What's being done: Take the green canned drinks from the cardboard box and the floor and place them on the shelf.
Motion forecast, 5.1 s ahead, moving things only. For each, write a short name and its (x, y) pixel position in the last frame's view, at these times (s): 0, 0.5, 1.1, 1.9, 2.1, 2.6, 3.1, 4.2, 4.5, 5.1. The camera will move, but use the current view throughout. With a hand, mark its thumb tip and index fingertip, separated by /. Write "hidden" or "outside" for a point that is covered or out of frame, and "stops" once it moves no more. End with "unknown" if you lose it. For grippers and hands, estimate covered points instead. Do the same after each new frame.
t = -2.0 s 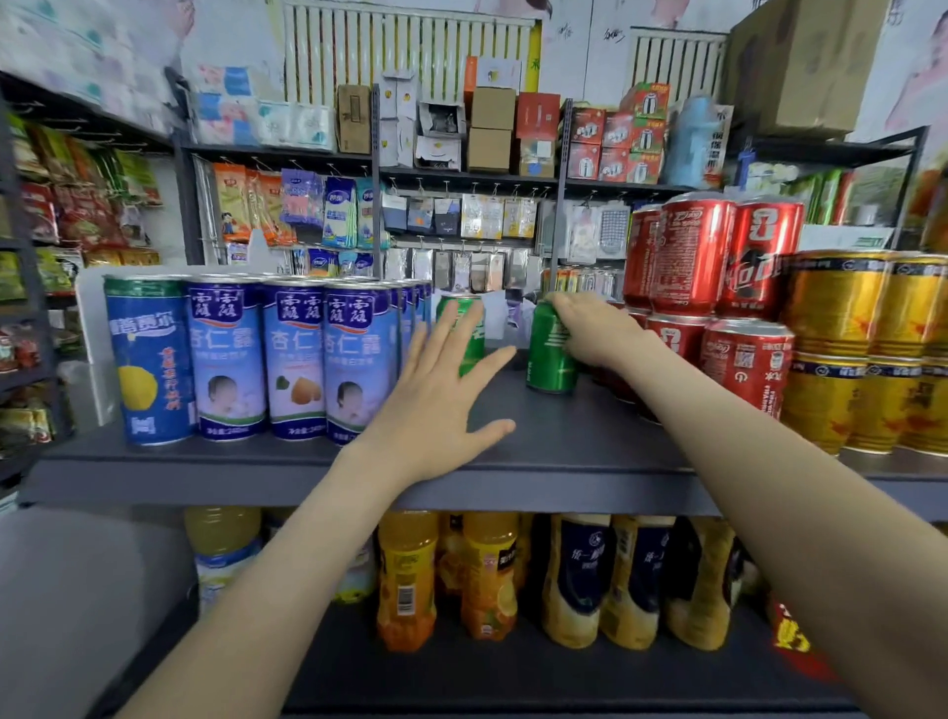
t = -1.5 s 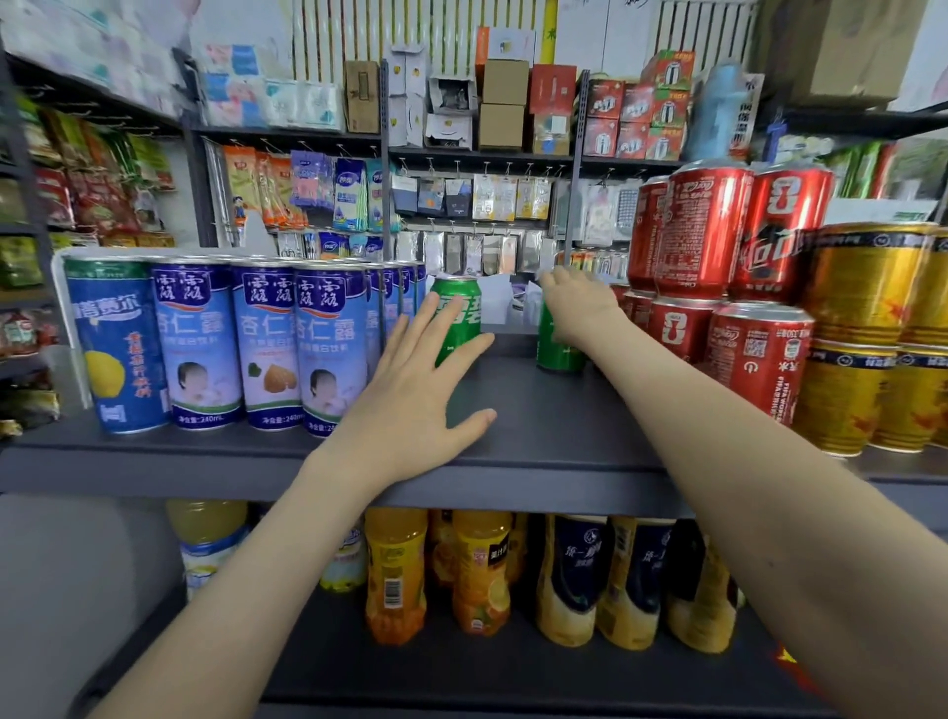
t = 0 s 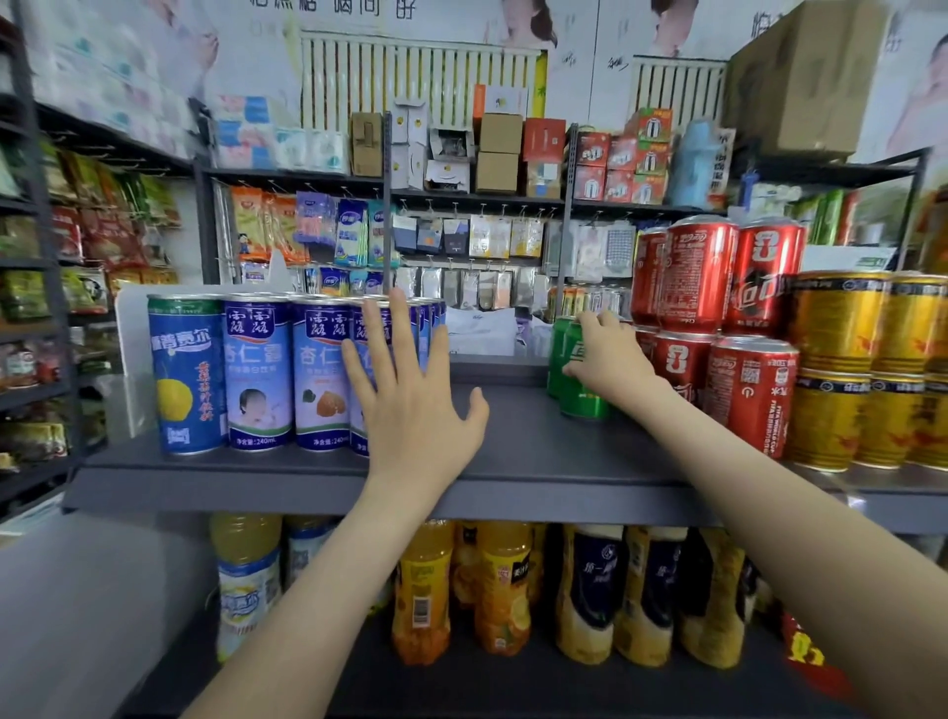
green Sprite can: (585, 377) (583, 373) (569, 352) stops
green Sprite can: hidden hidden hidden outside outside outside hidden hidden outside (505, 440)
green Sprite can: hidden hidden hidden outside outside outside outside hidden hidden (781, 492)
left hand: (469, 385)/(432, 324) (467, 384)/(435, 328) outside unknown
right hand: (565, 363)/(582, 311) (564, 372)/(584, 302) outside/(553, 718) outside outside outside outside unknown

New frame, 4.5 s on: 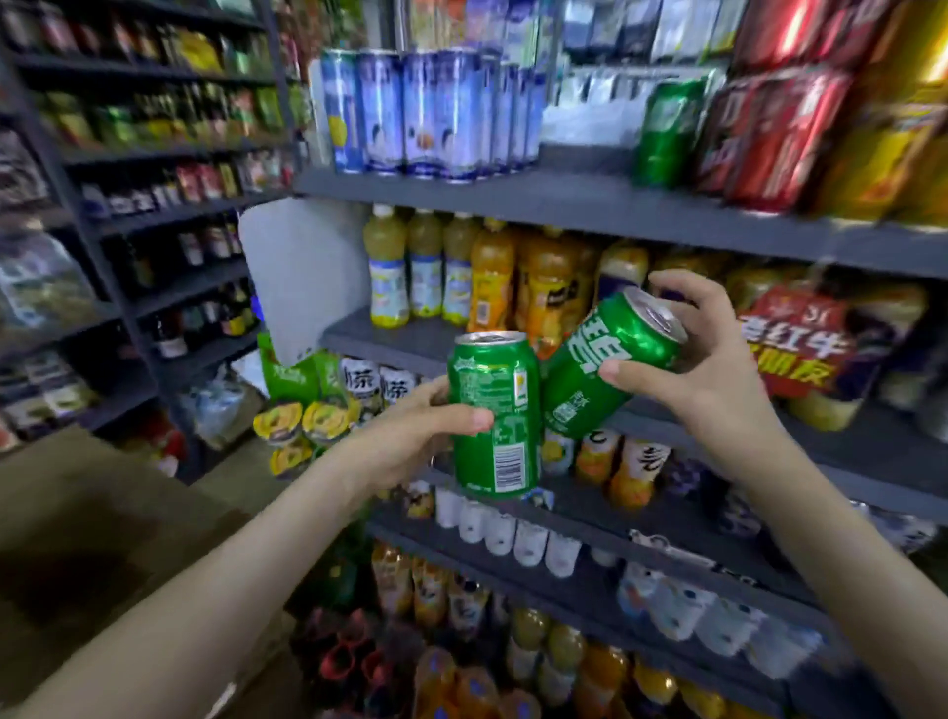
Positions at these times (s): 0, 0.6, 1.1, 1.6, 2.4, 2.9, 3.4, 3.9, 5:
green Sprite can: (495, 414) (510, 137) (542, 128) (550, 127) (553, 129) (591, 134) (610, 133) (667, 137) (659, 117)
green Sprite can: (610, 362) (595, 103) (564, 98) (573, 98) (601, 92) (556, 24) stops
left hand: (497, 435)/(504, 393) (532, 133)/(518, 116) (564, 121)/(547, 115) (576, 130)/(538, 96) (573, 139)/(541, 114) (584, 155)/(585, 128) (626, 142)/(599, 127) (678, 144)/(653, 113) (652, 158)/(641, 117)
right hand: (590, 371)/(644, 283) (601, 116)/(640, 72) (604, 107)/(638, 70) (620, 149)/(648, 75) (662, 143)/(664, 72) (599, 98)/(593, 58) (603, 114)/(612, 79) (647, 122)/(685, 67) (669, 153)/(685, 87)

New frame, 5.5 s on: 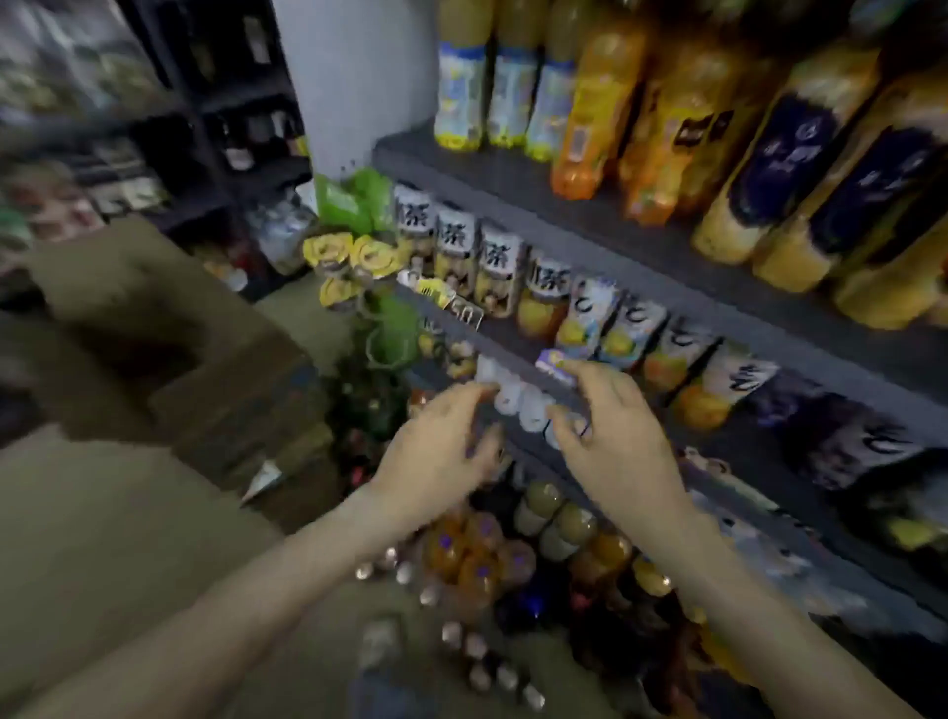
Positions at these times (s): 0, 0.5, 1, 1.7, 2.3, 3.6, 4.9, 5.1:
green Sprite can: (480, 676) (480, 676) (480, 676) (432, 689) (324, 671) (422, 341) outside outside
green Sprite can: (364, 571) (364, 571) (364, 571) (364, 571) (362, 582) (502, 390) outside outside
left hand: (500, 425)/(498, 384) (357, 656)/(349, 634) outside/(412, 705) (433, 700)/(424, 669) (341, 664)/(315, 655) (438, 343)/(448, 321) outside outside
right hand: (549, 404)/(558, 363) (433, 641)/(440, 624) outside/(485, 692) (417, 706)/(422, 661) (354, 599)/(358, 564) (483, 417)/(469, 400) outside outside

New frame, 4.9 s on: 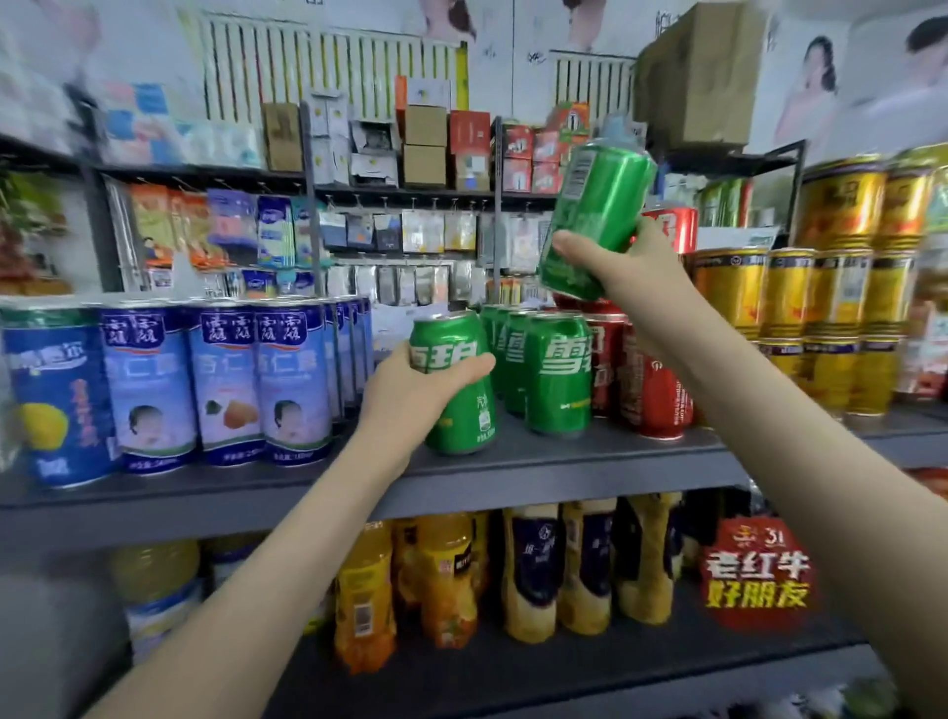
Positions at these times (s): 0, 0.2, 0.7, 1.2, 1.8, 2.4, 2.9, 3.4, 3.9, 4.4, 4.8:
green Sprite can: (453, 383) (455, 381) (460, 380) (458, 380) (448, 378) (432, 384) (423, 383) (421, 379) stops
green Sprite can: (595, 219) (577, 247) (555, 249) (564, 243) (600, 237) (541, 289) (503, 355) (489, 379) (492, 378) (484, 369) (462, 348)
left hand: (493, 360)/(461, 346) (493, 357)/(461, 347) (509, 362)/(461, 354) (503, 365)/(454, 356) (487, 383)/(421, 357) (473, 386)/(405, 360) (465, 387)/(395, 358) (459, 385)/(386, 350) (456, 381)/(383, 349) (451, 400)/(395, 353) (451, 394)/(395, 356)
right hand: (547, 237)/(583, 219) (538, 263)/(582, 243) (523, 272)/(564, 252) (532, 269)/(573, 229) (570, 267)/(606, 218) (541, 310)/(552, 231) (486, 352)/(484, 282) (486, 357)/(448, 320) (494, 349)/(459, 320) (479, 346)/(468, 316) (441, 332)/(460, 308)

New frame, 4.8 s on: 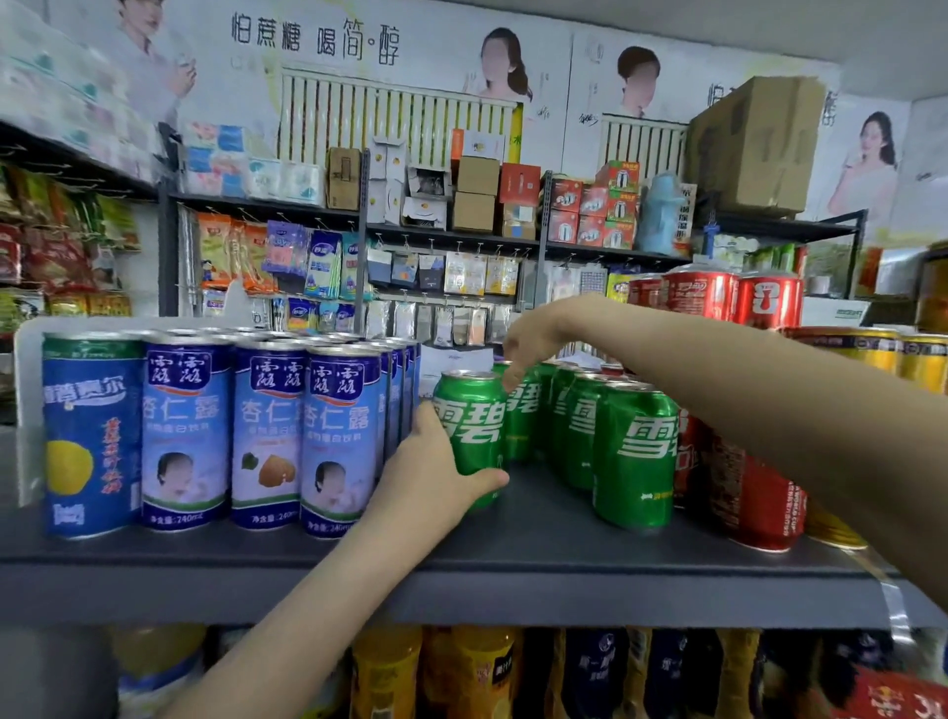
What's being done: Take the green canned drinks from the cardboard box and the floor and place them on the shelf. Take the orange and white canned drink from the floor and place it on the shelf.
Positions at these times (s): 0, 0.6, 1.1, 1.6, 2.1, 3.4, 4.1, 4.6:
green Sprite can: (470, 437) (468, 435) (468, 436) (469, 435) (512, 459) (554, 445) stops
green Sprite can: (517, 411) (515, 403) (529, 420) (540, 426) stops
left hand: (506, 466)/(446, 415) (505, 464)/(445, 411) (506, 467)/(442, 415) (507, 467)/(442, 413) (551, 485)/(499, 427) outside unknown
right hand: (493, 390)/(513, 363) (491, 385)/(510, 351) (506, 399)/(522, 373) (493, 377)/(496, 351) (523, 410)/(484, 381) outside unknown

